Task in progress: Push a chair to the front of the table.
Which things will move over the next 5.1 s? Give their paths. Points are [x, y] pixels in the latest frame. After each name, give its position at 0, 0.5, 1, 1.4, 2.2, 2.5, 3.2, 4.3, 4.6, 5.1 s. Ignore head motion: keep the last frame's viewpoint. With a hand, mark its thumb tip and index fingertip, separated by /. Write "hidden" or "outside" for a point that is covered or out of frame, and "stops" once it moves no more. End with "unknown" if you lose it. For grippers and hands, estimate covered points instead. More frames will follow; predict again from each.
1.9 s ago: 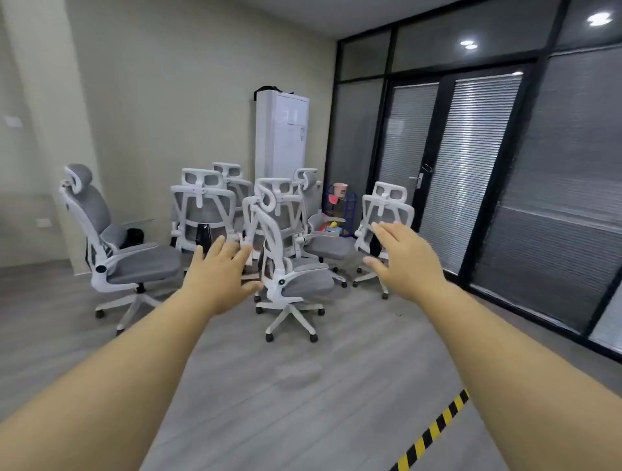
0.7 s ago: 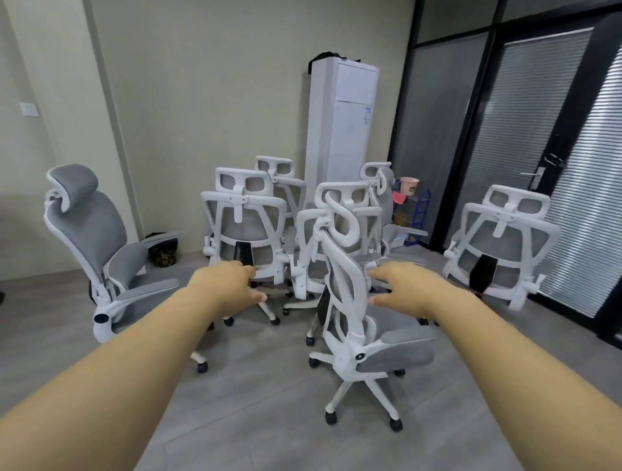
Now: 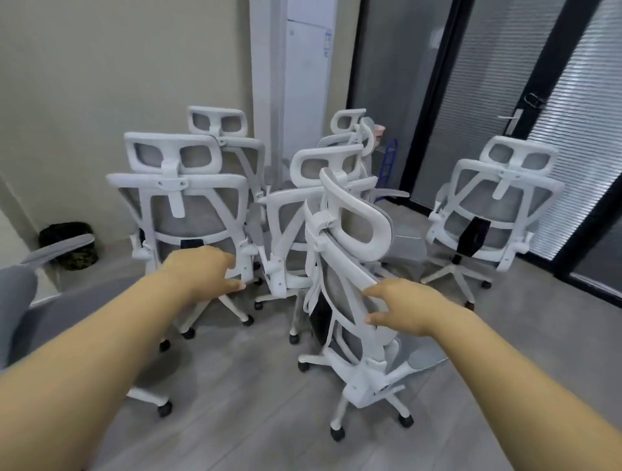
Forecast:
white office chair with grey mesh: [355, 306] [355, 306] [340, 313] [355, 330] [432, 390] [490, 431] outside outside hidden hidden
left hand: [247, 278]/[235, 263] [288, 229]/[285, 224] [304, 220]/[314, 209] [308, 235]/[317, 226] [402, 289]/[412, 276] [474, 320]/[483, 306] outside unknown
right hand: [362, 315]/[360, 288] [343, 265]/[351, 258] [336, 259]/[346, 251] [354, 288]/[363, 277] [483, 390]/[497, 374] [591, 455]/[610, 442] outside unknown

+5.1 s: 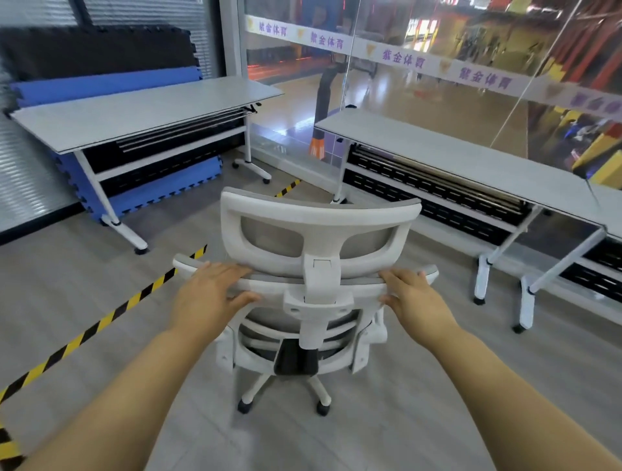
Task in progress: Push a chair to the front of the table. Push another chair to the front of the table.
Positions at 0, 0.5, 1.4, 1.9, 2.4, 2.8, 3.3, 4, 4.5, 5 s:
white office chair with grey mesh: [306, 313] [329, 261] [350, 206] [346, 203] [351, 190] stops
left hand: [261, 293]/[251, 270] [321, 201]/[312, 190] [357, 133]/[350, 127] [358, 129]/[352, 120] [332, 141]/[322, 136] [260, 191]/[243, 189] [44, 270]/outside unknown
right hand: [385, 294]/[381, 272] [402, 205]/[398, 193] [408, 141]/[407, 135] [407, 136]/[404, 130] [391, 128]/[385, 120] [323, 159]/[310, 152] [139, 198]/[111, 190] outside unknown

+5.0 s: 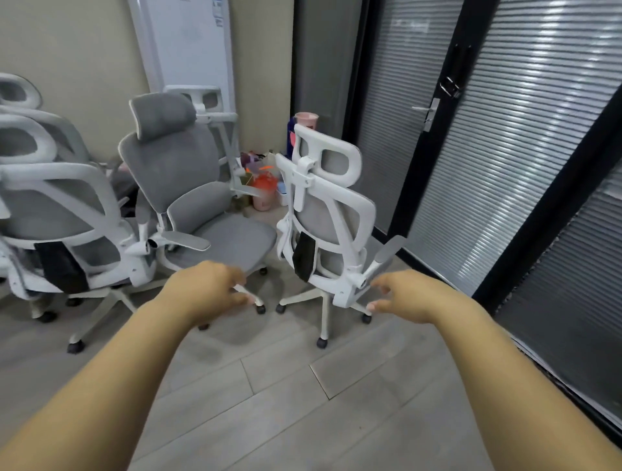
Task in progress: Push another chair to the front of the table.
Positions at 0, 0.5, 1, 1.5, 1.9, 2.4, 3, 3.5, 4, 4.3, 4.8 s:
white office chair with grey mesh: [321, 228] [321, 228] [321, 228] [322, 233] [318, 240] [316, 265] [323, 368] outside outside outside hidden
left hand: [254, 296]/[246, 285] [247, 203]/[245, 197] [273, 169]/[278, 161] [286, 171]/[294, 161] [281, 170]/[289, 166] [275, 188]/[285, 183] [287, 263]/[301, 258] [328, 384]/[353, 396] outside unknown
right hand: [366, 306]/[369, 287] [311, 218]/[320, 210] [323, 182]/[333, 174] [326, 188]/[333, 183] [318, 193]/[327, 189] [305, 222]/[319, 219] [280, 347]/[302, 352] outside outside unknown

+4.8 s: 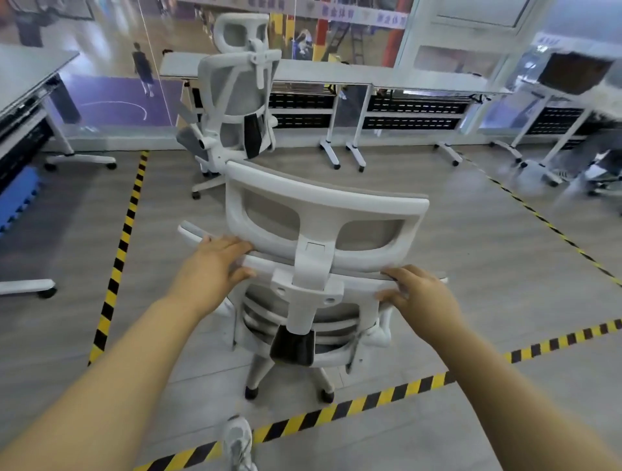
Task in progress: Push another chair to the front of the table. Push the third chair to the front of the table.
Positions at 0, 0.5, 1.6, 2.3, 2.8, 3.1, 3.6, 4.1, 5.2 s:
white office chair with grey mesh: [303, 301] [308, 212] [330, 129] [333, 108] [334, 103] [335, 101] [338, 103] [338, 103] hidden
left hand: [254, 269]/[252, 245] [274, 164]/[277, 151] [313, 83]/[313, 76] [321, 63]/[321, 59] [323, 61]/[322, 57] [322, 60]/[325, 55] [331, 69]/[332, 69] [380, 98]/[386, 98] outside
right hand: [379, 289]/[383, 268] [358, 185]/[364, 177] [362, 97]/[366, 94] [360, 74]/[363, 73] [360, 67]/[364, 67] [362, 66]/[364, 65] [369, 81]/[378, 84] [401, 122]/[416, 129] outside

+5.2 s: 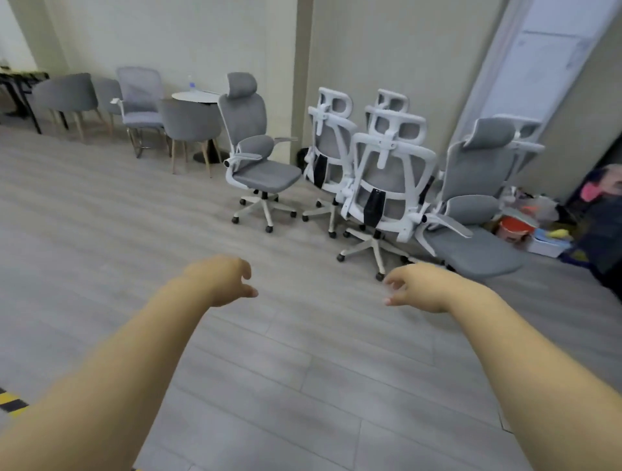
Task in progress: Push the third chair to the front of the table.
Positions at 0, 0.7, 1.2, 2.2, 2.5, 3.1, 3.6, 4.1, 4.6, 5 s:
white office chair with grey mesh: [384, 185] [384, 185] [384, 185] [386, 175] [385, 178] [382, 187] [383, 204] [390, 225] [381, 246] [355, 270]
left hand: [259, 291]/[248, 276] [366, 190]/[358, 186] [368, 162]/[363, 161] [377, 140]/[378, 133] [376, 144]/[377, 138] [378, 149]/[378, 145] [382, 163]/[379, 157] [393, 185]/[387, 179] [389, 209]/[380, 200] [368, 236]/[356, 226]
right hand: [381, 301]/[382, 281] [438, 201]/[439, 196] [418, 167]/[419, 165] [413, 145]/[415, 143] [413, 148]/[414, 146] [417, 157]/[419, 154] [427, 172]/[428, 167] [444, 190]/[442, 183] [441, 204]/[435, 196] [419, 220]/[411, 211]

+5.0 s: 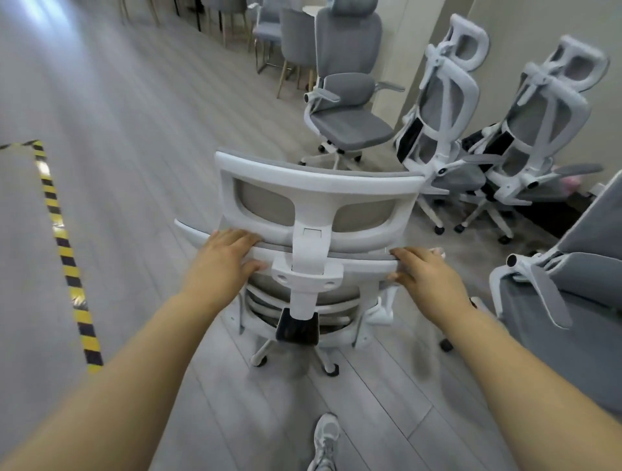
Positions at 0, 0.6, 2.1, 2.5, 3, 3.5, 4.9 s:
white office chair with grey mesh: [303, 286] [60, 345] outside outside outside outside hidden
left hand: [264, 260]/[260, 235] outside outside outside outside unknown
right hand: [396, 272]/[394, 251] [187, 264]/[180, 242] outside outside outside outside unknown

